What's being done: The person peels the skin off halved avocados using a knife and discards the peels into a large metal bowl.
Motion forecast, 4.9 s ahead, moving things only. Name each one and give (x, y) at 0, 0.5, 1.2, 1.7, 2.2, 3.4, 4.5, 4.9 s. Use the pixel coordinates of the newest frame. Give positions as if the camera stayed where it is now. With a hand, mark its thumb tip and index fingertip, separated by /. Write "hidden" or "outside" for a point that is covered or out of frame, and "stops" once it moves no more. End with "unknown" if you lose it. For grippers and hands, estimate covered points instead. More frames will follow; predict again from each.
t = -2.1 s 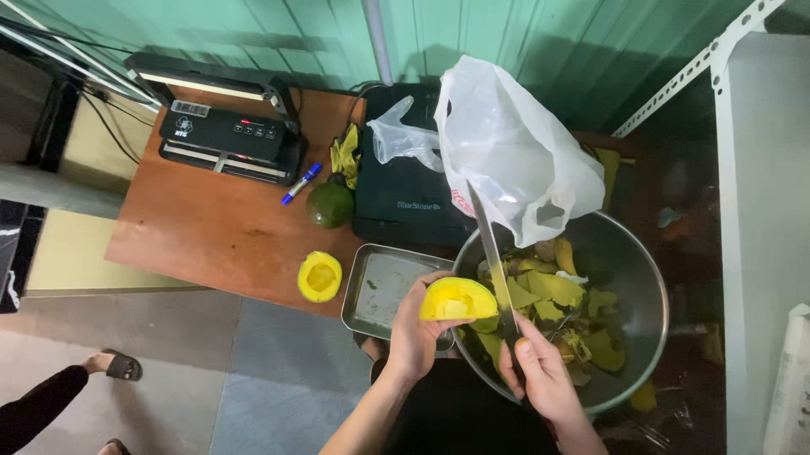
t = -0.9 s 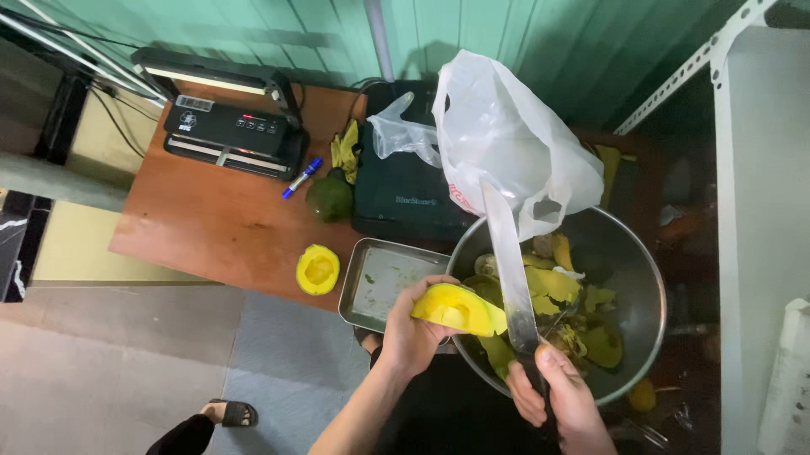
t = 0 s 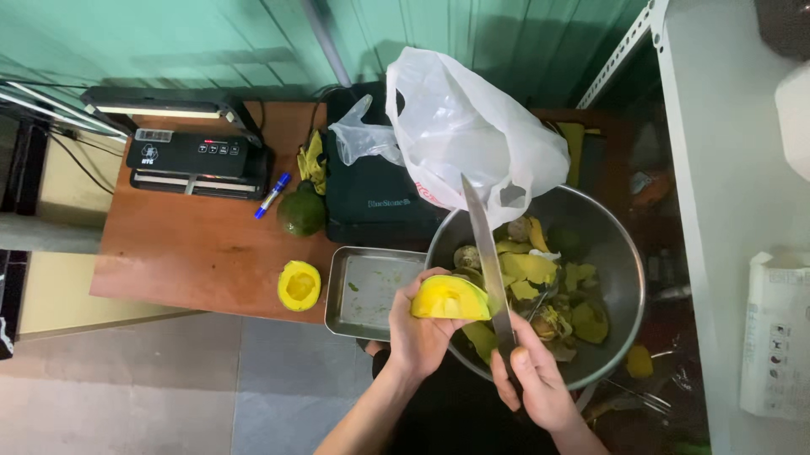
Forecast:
large kitchen knife with black handle: (494, 281) (488, 277) (481, 279) (489, 286) (498, 296) (500, 296) (498, 305) (561, 288)
yellow-green avocado wedge: (451, 298) (447, 298) (449, 303) (450, 308) (458, 317) (457, 315) (454, 333) (421, 302)
left hand: (417, 281)/(446, 275) (413, 286)/(436, 276) (415, 285)/(441, 278) (426, 282)/(454, 282) (447, 285)/(486, 288) (436, 286)/(464, 290) (437, 291)/(461, 307) (411, 271)/(426, 274)
right hand: (517, 353)/(493, 305) (513, 351)/(488, 305) (508, 354)/(497, 310) (518, 347)/(489, 362) (533, 342)/(540, 405) (535, 368)/(492, 319) (537, 356)/(504, 373) (579, 339)/(566, 392)

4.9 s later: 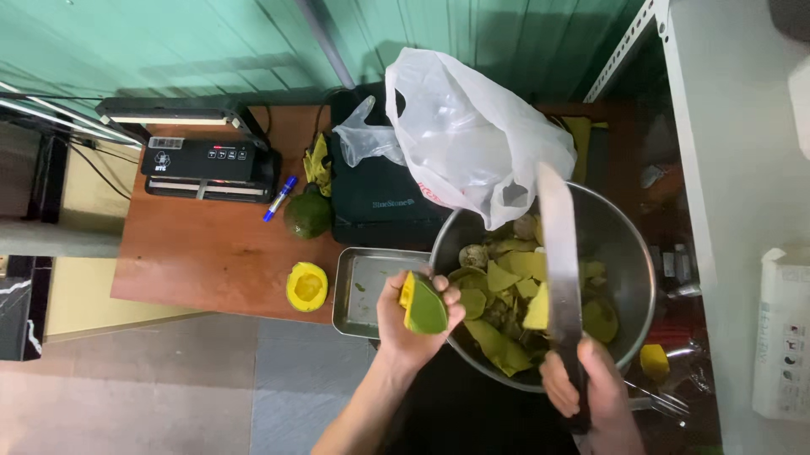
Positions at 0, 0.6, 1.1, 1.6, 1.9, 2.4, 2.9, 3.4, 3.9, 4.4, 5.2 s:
large kitchen knife with black handle: (564, 288) (517, 282) (487, 273) (486, 275) (499, 279) (506, 291) (497, 284) (500, 288) (552, 283) (478, 325) (484, 306)
yellow-green avocado wedge: (423, 305) (462, 291) (456, 295) (459, 299) (462, 301) (460, 304) (468, 305) (467, 319) (461, 344) (478, 350) (476, 361)
left hand: (412, 274)/(427, 277) (442, 278)/(462, 262) (434, 280)/(450, 269) (440, 282)/(465, 273) (446, 283)/(472, 278) (456, 290)/(474, 282) (467, 316)/(466, 285) (467, 332)/(470, 298) (464, 338)/(471, 313) (472, 342)/(489, 324) (466, 346)/(489, 335)
right hand: (582, 340)/(570, 395) (535, 351)/(508, 296) (511, 344)/(488, 297) (511, 347)/(493, 302) (522, 343)/(489, 324) (535, 331)/(543, 395) (525, 354)/(499, 307) (529, 358)/(515, 315) (559, 338)/(562, 298) (535, 385)/(504, 336) (530, 363)/(509, 323)

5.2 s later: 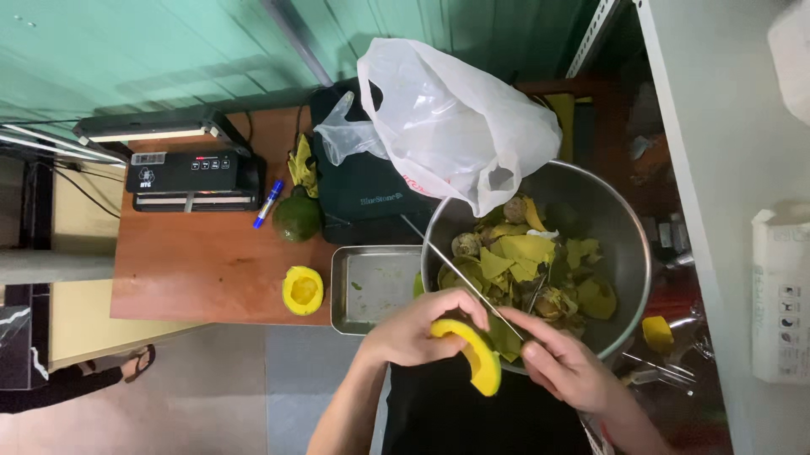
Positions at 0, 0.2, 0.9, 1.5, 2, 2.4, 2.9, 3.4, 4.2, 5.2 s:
large kitchen knife with black handle: (478, 294) (484, 320) (470, 316) (475, 305) (464, 314) (466, 313) (463, 315) (460, 306) (479, 299) (496, 275)
yellow-green avocado wedge: (472, 351) (472, 340) (474, 341) (476, 344) (474, 342) (475, 340) (472, 340) (473, 340) (467, 351) (457, 286)
left hand: (462, 337)/(483, 324) (465, 328)/(481, 312) (463, 330)/(481, 313) (462, 332)/(481, 314) (459, 330)/(477, 313) (458, 329)/(477, 310) (457, 328)/(475, 311) (457, 329)/(474, 309) (461, 346)/(478, 328) (440, 292)/(453, 270)
right hand: (528, 348)/(505, 310) (533, 366)/(503, 321) (529, 366)/(500, 325) (531, 359)/(503, 321) (525, 362)/(498, 325) (524, 358)/(498, 322) (524, 360)/(495, 322) (521, 354)/(494, 322) (533, 355)/(511, 317) (520, 321)/(496, 291)

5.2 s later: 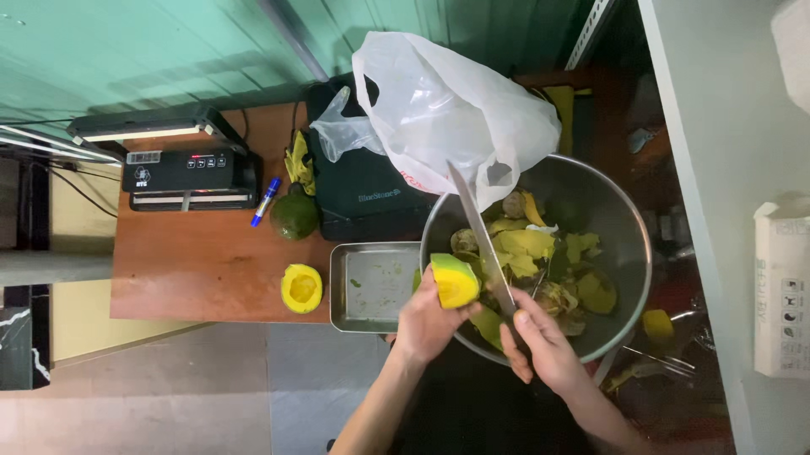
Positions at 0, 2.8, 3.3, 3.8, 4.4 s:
large kitchen knife with black handle: (494, 269) hidden hidden hidden (276, 423)
yellow-green avocado wedge: (454, 281) hidden hidden (297, 416) (260, 453)

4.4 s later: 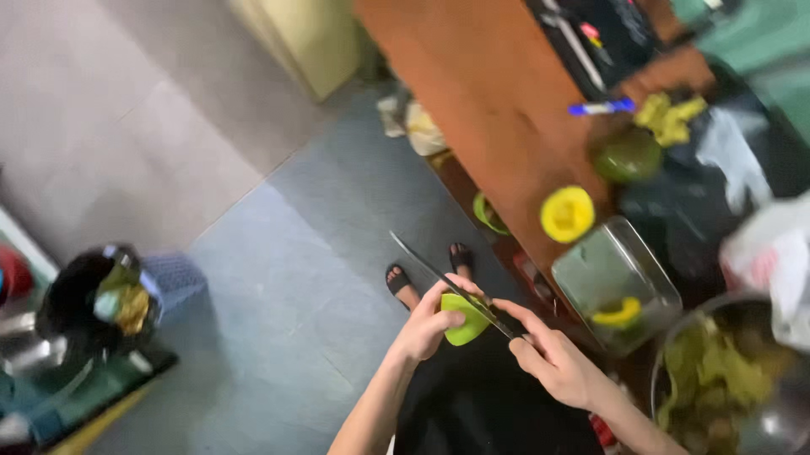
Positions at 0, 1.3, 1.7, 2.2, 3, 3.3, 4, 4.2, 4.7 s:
large kitchen knife with black handle: (471, 300) (757, 422) (741, 417) (743, 410) (742, 430) (740, 424) (756, 436) (779, 445) (775, 441)
yellow-green avocado wedge: (463, 318) (749, 408) (753, 414) (743, 424) (739, 419) (746, 406) (735, 414) (732, 407) (746, 414)
left hand: (464, 317)/(472, 293) (761, 404)/(755, 407) (766, 401)/(759, 411) (762, 424)/(745, 414) (753, 411)/(741, 418) (753, 379)/(755, 400) (747, 404)/(728, 389) (733, 394)/(735, 390) (747, 408)/(745, 389)
right hand: (515, 340)/(492, 304) outside/(743, 438) outside/(722, 445) outside/(732, 431) outside/(735, 448) outside/(722, 435) outside/(723, 446) outside outside/(741, 437)

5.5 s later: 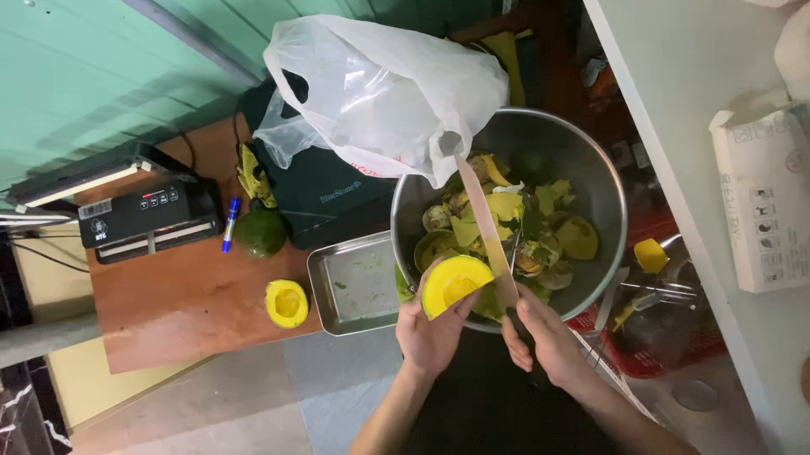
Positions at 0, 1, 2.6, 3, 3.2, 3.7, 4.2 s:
large kitchen knife with black handle: (497, 262) (474, 258) hidden hidden hidden (333, 425) (451, 263)
yellow-green avocado wedge: (456, 283) (438, 291) hidden hidden hidden outside (356, 415)
left hand: (427, 300)/(446, 261) (412, 312)/(430, 270) unknown
right hand: (518, 303)/(486, 289) (501, 301)/(482, 296) unknown

